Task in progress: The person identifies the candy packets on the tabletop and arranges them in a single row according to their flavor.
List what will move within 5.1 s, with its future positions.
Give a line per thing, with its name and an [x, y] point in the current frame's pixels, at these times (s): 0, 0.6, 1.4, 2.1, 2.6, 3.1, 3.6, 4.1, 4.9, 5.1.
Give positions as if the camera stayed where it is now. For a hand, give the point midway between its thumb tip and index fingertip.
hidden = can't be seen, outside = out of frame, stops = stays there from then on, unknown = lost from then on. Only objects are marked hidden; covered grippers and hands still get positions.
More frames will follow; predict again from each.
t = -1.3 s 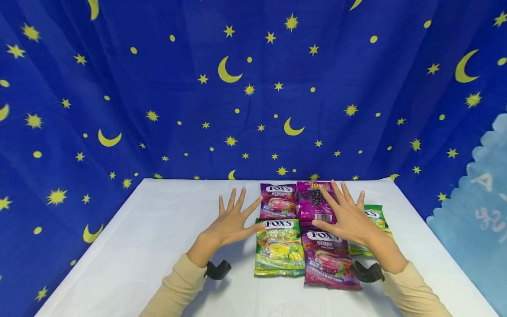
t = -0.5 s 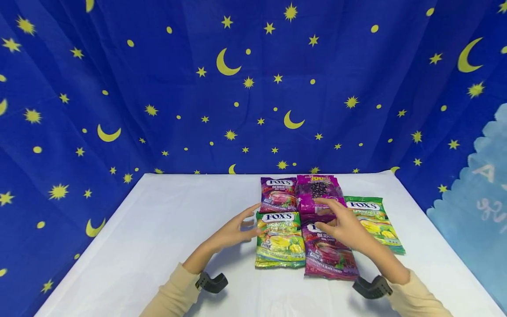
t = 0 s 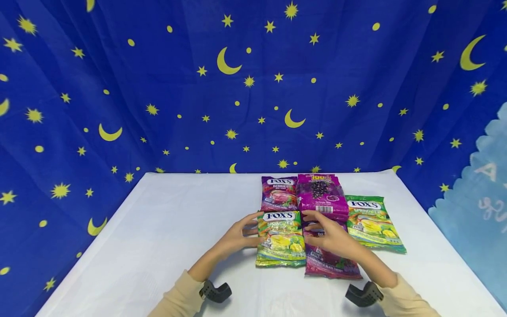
green Fox's candy packet: [280, 239] [280, 239] [279, 239] [278, 241] [274, 241] [258, 239] [236, 228] [216, 218] [197, 211] [197, 212]
left hand: [262, 226] [264, 233] [262, 234] [260, 235] [258, 233] [240, 232] [219, 220] [200, 210] [181, 203] [182, 204]
right hand: [302, 225] [295, 231] [291, 231] [291, 233] [288, 234] [272, 231] [251, 221] [229, 212] [211, 206] [211, 208]

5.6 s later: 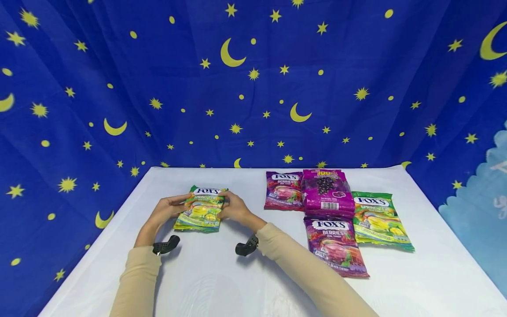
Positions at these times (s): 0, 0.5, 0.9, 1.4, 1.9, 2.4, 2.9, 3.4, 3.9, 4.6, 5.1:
left hand: [188, 201] [188, 202] [189, 198] [228, 203] [258, 212] [283, 216] [306, 217] [327, 224] [349, 223] [359, 223] [361, 224]
right hand: [215, 206] [215, 206] [221, 207] [238, 205] [264, 209] [304, 213] [333, 211] [350, 204] [372, 200] [391, 208] [392, 216]

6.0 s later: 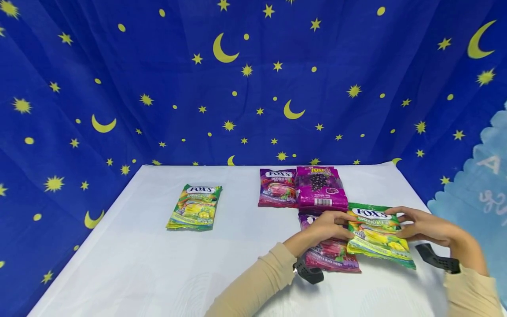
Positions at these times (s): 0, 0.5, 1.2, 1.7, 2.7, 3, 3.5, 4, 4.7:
green Fox's candy packet: [379, 234] [386, 233] [379, 226] [345, 218] [307, 218] [295, 217] [269, 214] [249, 208] [232, 206]
left hand: [355, 230] [362, 232] [354, 223] [323, 217] [287, 214] [275, 213] [250, 208] [230, 204] [214, 203]
right hand: [389, 224] [398, 220] [391, 212] [359, 206] [322, 209] [310, 207] [283, 209] [261, 204] [244, 202]

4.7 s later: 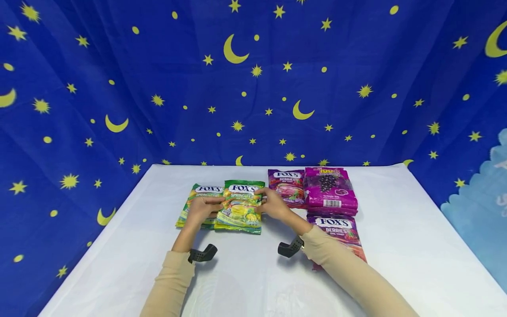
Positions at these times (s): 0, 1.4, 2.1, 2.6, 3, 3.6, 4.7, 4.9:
left hand: [223, 202] [215, 202] [217, 198] [243, 195] [268, 188] [297, 186] [309, 188] [309, 188]
right hand: [252, 202] [247, 202] [264, 194] [293, 188] [321, 180] [344, 178] [348, 187] [347, 187]

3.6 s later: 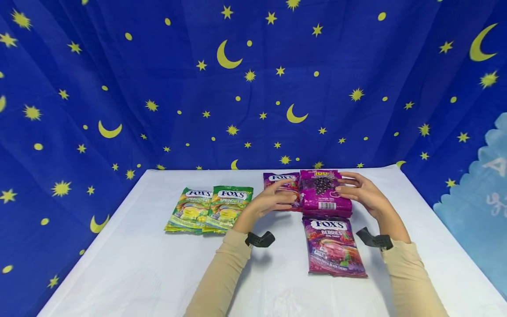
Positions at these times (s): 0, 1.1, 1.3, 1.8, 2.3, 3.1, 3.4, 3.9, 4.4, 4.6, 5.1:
magenta grape gummy packet: [326, 193] [325, 192] [325, 192] [326, 193] [328, 193] [330, 188] [324, 187] [312, 192] [292, 199] [284, 199] [272, 205]
left hand: [292, 189] [304, 190] [304, 190] [304, 190] [308, 190] [306, 183] [300, 184] [289, 189] [270, 195] [261, 197] [251, 201]
right hand: [338, 180] [342, 189] [342, 189] [342, 189] [343, 190] [346, 186] [340, 186] [327, 191] [310, 197] [301, 198] [289, 203]

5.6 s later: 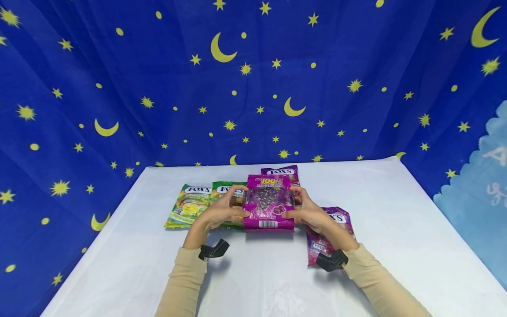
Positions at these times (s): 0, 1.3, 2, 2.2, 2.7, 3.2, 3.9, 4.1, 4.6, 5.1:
purple Fox's Berries packet: [283, 173] [283, 173] [283, 173] [283, 173] [282, 180] [280, 178] [277, 172] [276, 168] [273, 156] [277, 156]
left hand: [247, 201] [243, 199] [254, 171] [256, 171] [262, 172] [263, 174] [260, 169] [259, 165] [258, 153] [262, 148]
right hand: [285, 201] [287, 196] [300, 179] [297, 179] [294, 177] [291, 180] [290, 172] [289, 167] [289, 155] [295, 152]

